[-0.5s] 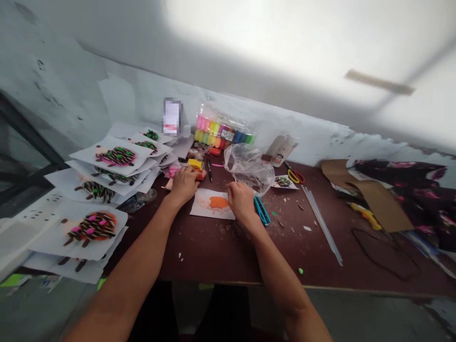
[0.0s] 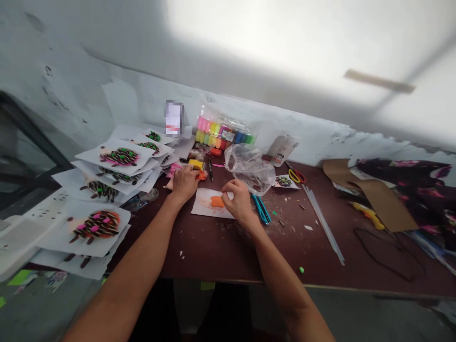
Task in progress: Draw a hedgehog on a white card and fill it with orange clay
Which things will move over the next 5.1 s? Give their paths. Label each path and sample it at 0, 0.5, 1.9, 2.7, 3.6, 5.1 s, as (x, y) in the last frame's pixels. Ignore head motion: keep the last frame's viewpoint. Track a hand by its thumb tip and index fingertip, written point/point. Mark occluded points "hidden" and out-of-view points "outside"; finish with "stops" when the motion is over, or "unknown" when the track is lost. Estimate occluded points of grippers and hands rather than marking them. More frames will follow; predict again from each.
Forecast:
small packet of orange clay: (202, 175) (205, 167) (217, 181) (216, 181) (216, 185) (214, 179)
left hand: (198, 178)/(200, 176) (204, 171)/(207, 172) (223, 175)/(219, 179) (224, 181)/(223, 181) (218, 178)/(214, 184) (217, 179)/(216, 183)
right hand: (226, 193)/(221, 194) (222, 192)/(218, 193) (227, 181)/(226, 189) (220, 188)/(218, 183) (216, 191)/(215, 188) (217, 186)/(215, 187)

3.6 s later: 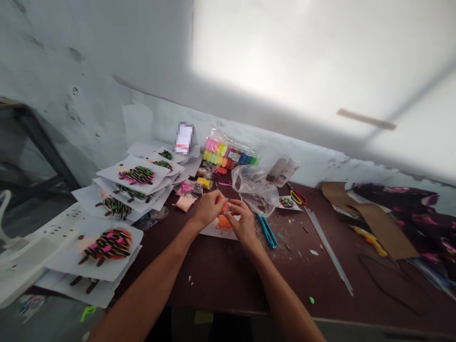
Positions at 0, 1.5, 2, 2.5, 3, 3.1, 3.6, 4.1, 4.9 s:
small packet of orange clay: (224, 206) (223, 200) (219, 197) (212, 199) (209, 201) (208, 201) stops
left hand: (226, 199)/(222, 204) (225, 199)/(224, 203) (220, 194)/(220, 195) (210, 196)/(213, 193) (215, 198)/(221, 198) (216, 201)/(224, 203) (219, 222)/(230, 214) (217, 229)/(229, 218) (217, 231)/(229, 218)
right hand: (224, 211)/(222, 208) (225, 207)/(223, 208) (225, 207)/(224, 211) (243, 208)/(240, 211) (239, 213)/(237, 215) (239, 216)/(236, 217) (235, 222)/(231, 224) (234, 225)/(229, 223) (235, 227)/(228, 225)

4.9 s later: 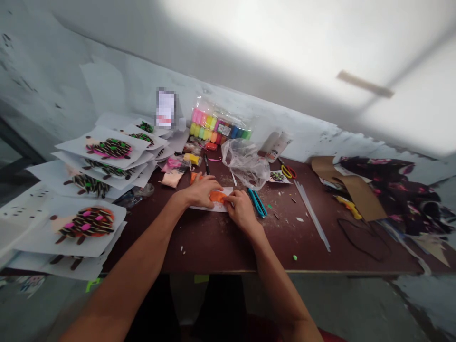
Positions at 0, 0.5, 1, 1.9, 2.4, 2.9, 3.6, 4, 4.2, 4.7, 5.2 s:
left hand: (210, 205)/(221, 193) (210, 205)/(221, 193) (210, 205)/(220, 197) (210, 205)/(221, 195) (210, 205)/(219, 199) (210, 206)/(218, 199) (210, 205)/(219, 199) (210, 204)/(220, 197) (210, 204)/(221, 195) (209, 194)/(220, 189) (205, 181)/(217, 180)
right hand: (227, 201)/(221, 199) (229, 208)/(221, 202) (228, 208)/(220, 201) (231, 208)/(225, 204) (233, 208)/(225, 202) (238, 204)/(228, 196) (234, 208)/(222, 198) (239, 203)/(230, 197) (242, 199)/(237, 196) (239, 200)/(235, 202) (238, 201)/(234, 202)

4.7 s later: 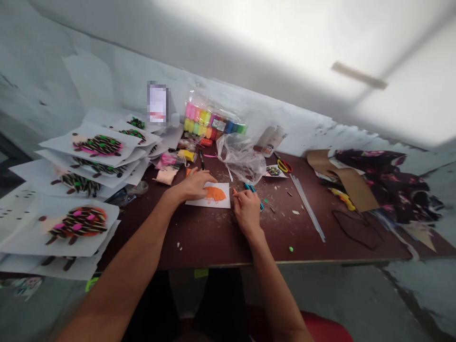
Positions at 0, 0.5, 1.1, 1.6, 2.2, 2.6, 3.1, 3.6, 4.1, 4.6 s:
small packet of orange clay: (190, 172) hidden hidden (194, 173) (201, 171) (210, 173) stops
left hand: (206, 190)/(216, 184) (201, 177)/(213, 175) (199, 178)/(212, 176) (189, 169)/(197, 165) (202, 174)/(204, 166) (212, 179)/(215, 170) (197, 163)/(203, 159) (220, 172)/(218, 173) (219, 172)/(216, 171) (218, 172)/(210, 172)
right hand: (236, 195)/(232, 197) (235, 196)/(230, 197) (227, 202)/(218, 195) (231, 194)/(222, 187) (216, 176)/(212, 177) (219, 177)/(216, 180) (223, 177)/(222, 180) (224, 177)/(225, 175) (218, 177)/(220, 179) (215, 178)/(215, 178)

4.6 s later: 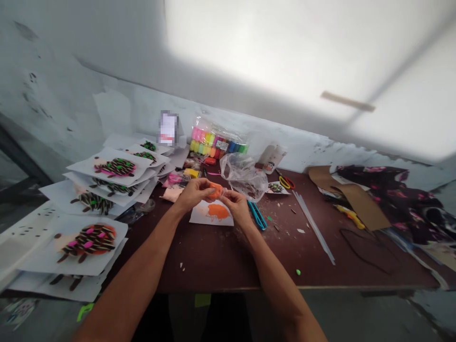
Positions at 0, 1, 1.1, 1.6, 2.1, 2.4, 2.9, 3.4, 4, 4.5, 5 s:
small packet of orange clay: (215, 190) (214, 189) (213, 189) (202, 180) (200, 186) (198, 186) stops
left hand: (221, 190)/(213, 190) (223, 195)/(218, 191) (223, 194)/(216, 191) (210, 182)/(205, 179) (199, 185)/(205, 178) (203, 199)/(216, 196) (209, 218)/(217, 205) (208, 220)/(216, 205) stops
right hand: (218, 196)/(217, 196) (219, 195)/(217, 197) (218, 194)/(216, 196) (234, 186)/(230, 188) (223, 204)/(225, 204) (215, 210)/(214, 211) (213, 212)/(212, 211) (224, 216)/(214, 212) stops

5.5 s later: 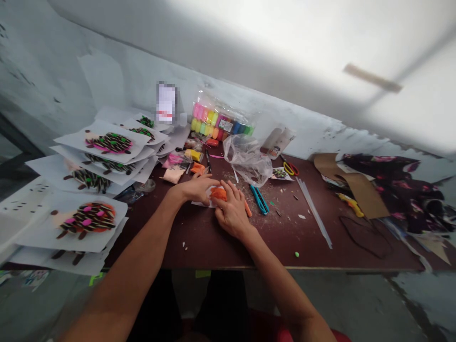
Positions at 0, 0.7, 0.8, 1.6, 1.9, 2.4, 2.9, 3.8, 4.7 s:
right hand: (218, 208)/(208, 200) (216, 204)/(209, 198) (217, 204)/(209, 197) (216, 204)/(209, 198) (229, 203)/(219, 197) (228, 206)/(218, 199) (226, 211)/(215, 200) (218, 207)/(209, 198) (219, 205)/(209, 198)

